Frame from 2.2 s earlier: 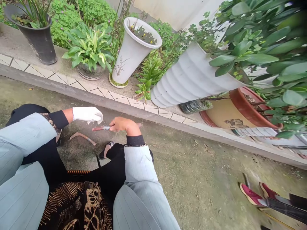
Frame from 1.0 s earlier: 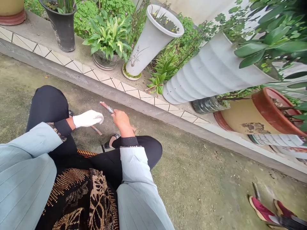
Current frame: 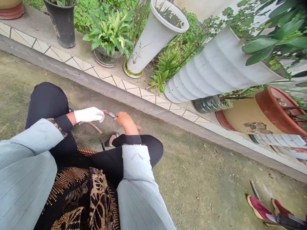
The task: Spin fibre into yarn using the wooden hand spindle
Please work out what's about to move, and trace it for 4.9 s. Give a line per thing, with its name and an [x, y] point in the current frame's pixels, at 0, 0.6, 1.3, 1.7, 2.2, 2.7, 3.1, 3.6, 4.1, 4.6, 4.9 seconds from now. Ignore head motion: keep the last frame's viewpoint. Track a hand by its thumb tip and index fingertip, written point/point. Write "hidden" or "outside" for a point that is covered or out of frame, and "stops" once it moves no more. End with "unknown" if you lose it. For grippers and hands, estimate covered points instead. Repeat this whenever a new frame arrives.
wooden spindle stick with wound yarn: [114, 116] [120, 106] [111, 118] [110, 113] [115, 112] [105, 130] [123, 103] [116, 112] [108, 115] [115, 107] [112, 118]
thin grey yarn strand: [110, 110] [111, 110] hidden hidden hidden [103, 122] [113, 111] hidden hidden hidden hidden
right hand: [115, 120]/[115, 120] [119, 109]/[119, 111] [113, 121]/[112, 121] [111, 119]/[110, 120] [115, 115]/[116, 116] [108, 134]/[106, 134] [123, 107]/[121, 109] [117, 115]/[117, 116] [110, 120]/[108, 120] [116, 111]/[116, 110] [115, 122]/[115, 122]

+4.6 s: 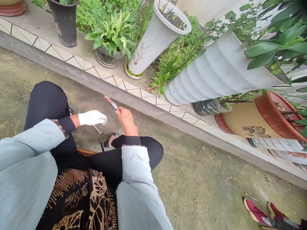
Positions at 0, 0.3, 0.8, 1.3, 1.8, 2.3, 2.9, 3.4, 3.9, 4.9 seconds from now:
wooden spindle stick with wound yarn: [116, 107] [112, 118] [122, 105] [118, 105] [122, 105] [122, 104] [120, 104] [120, 101] [112, 97] [115, 108]
thin grey yarn strand: hidden hidden [112, 109] [112, 111] [112, 113] [110, 113] [108, 112] [107, 106] [103, 104] hidden
left hand: [104, 122]/[103, 125] [102, 120]/[100, 123] [105, 118]/[103, 122] [105, 122]/[103, 125] [104, 121]/[102, 125] [105, 125]/[107, 127] [105, 117]/[107, 120] [100, 111]/[102, 111] [94, 110]/[93, 112] [101, 114]/[100, 117]
right hand: [116, 111]/[116, 110] [115, 122]/[115, 123] [120, 108]/[118, 108] [119, 110]/[119, 110] [119, 108]/[119, 109] [115, 107]/[118, 106] [112, 107]/[116, 105] [112, 102]/[116, 103] [109, 97]/[111, 101] [115, 112]/[117, 117]

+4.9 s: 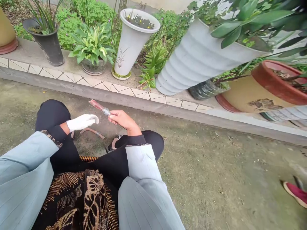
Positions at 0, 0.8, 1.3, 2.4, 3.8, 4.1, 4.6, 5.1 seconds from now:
wooden spindle stick with wound yarn: [107, 112] [102, 136] [112, 111] [113, 107] [109, 115] [96, 135] [113, 109] [101, 135]
thin grey yarn strand: hidden [100, 130] [104, 117] [104, 113] hidden [96, 128] [105, 117] [98, 128]
right hand: [108, 117]/[111, 120] [106, 138]/[106, 140] [112, 115]/[113, 118] [112, 109]/[112, 112] [110, 119]/[110, 120] [101, 139]/[101, 139] [113, 114]/[113, 113] [106, 138]/[106, 139]

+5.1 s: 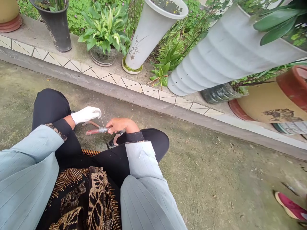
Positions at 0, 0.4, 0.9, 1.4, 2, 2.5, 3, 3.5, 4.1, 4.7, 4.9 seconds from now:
wooden spindle stick with wound yarn: [105, 130] [122, 101] [107, 128] [114, 104] [109, 107] [104, 127] [134, 95] [106, 126] [117, 103] [103, 132] [114, 105]
thin grey yarn strand: [102, 122] [111, 107] hidden hidden hidden [101, 122] [118, 103] [113, 105] [108, 108] [105, 105] [104, 104]
left hand: [100, 115]/[99, 119] [103, 116]/[101, 121] [100, 116]/[98, 119] [100, 107]/[102, 110] [101, 115]/[104, 116] [101, 120]/[101, 122] [102, 113]/[103, 117] [96, 108]/[94, 112] [101, 113]/[101, 117] [102, 122]/[100, 124] [99, 108]/[101, 112]
right hand: [110, 133]/[110, 134] [120, 105]/[120, 106] [111, 131]/[111, 131] [114, 109]/[116, 111] [111, 112]/[110, 111] [110, 130]/[106, 131] [132, 96]/[131, 98] [110, 128]/[108, 129] [116, 107]/[115, 105] [110, 134]/[107, 134] [115, 110]/[113, 111]

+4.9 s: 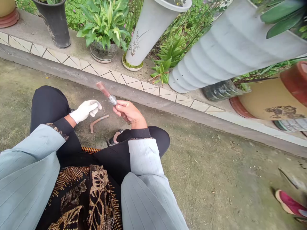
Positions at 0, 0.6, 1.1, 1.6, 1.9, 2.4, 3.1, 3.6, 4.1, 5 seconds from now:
wooden spindle stick with wound yarn: [114, 102] [117, 102] [109, 118] [117, 106] [105, 129] [126, 96] [108, 126] [118, 104] [113, 106] [108, 125]
thin grey yarn strand: [104, 102] hidden hidden hidden [102, 123] [113, 104] [102, 117] [109, 108] [107, 112] [102, 119]
left hand: [99, 105]/[101, 109] [98, 111]/[100, 110] [99, 111]/[101, 111] [101, 115]/[103, 115] [101, 116]/[102, 117] [101, 115]/[103, 116] [96, 108]/[98, 109] [102, 114]/[103, 116] [101, 109]/[102, 112] [99, 114]/[99, 116]
right hand: [115, 107]/[113, 108] [118, 106]/[117, 107] [112, 123]/[106, 121] [119, 110]/[118, 111] [111, 132]/[111, 133] [123, 96]/[123, 98] [112, 129]/[110, 130] [119, 109]/[117, 109] [115, 113]/[110, 111] [113, 127]/[110, 128]

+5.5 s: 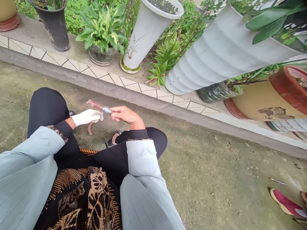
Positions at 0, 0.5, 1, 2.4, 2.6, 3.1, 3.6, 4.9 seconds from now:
wooden spindle stick with wound yarn: [107, 111] [107, 124] [117, 101] [111, 114] [105, 127] [105, 116] [106, 108] [121, 95]
thin grey yarn strand: [103, 115] [105, 110] [107, 104] hidden hidden hidden hidden [114, 99]
left hand: [101, 117]/[101, 121] [99, 122]/[99, 124] [101, 115]/[101, 119] [100, 122]/[98, 125] [99, 123]/[97, 125] [100, 120]/[98, 121] [101, 117]/[99, 121] [109, 108]/[105, 112]
right hand: [110, 115]/[106, 114] [111, 127]/[110, 128] [116, 104]/[115, 105] [112, 117]/[113, 119] [108, 129]/[108, 130] [107, 120]/[107, 121] [104, 109]/[107, 113] [117, 96]/[120, 102]

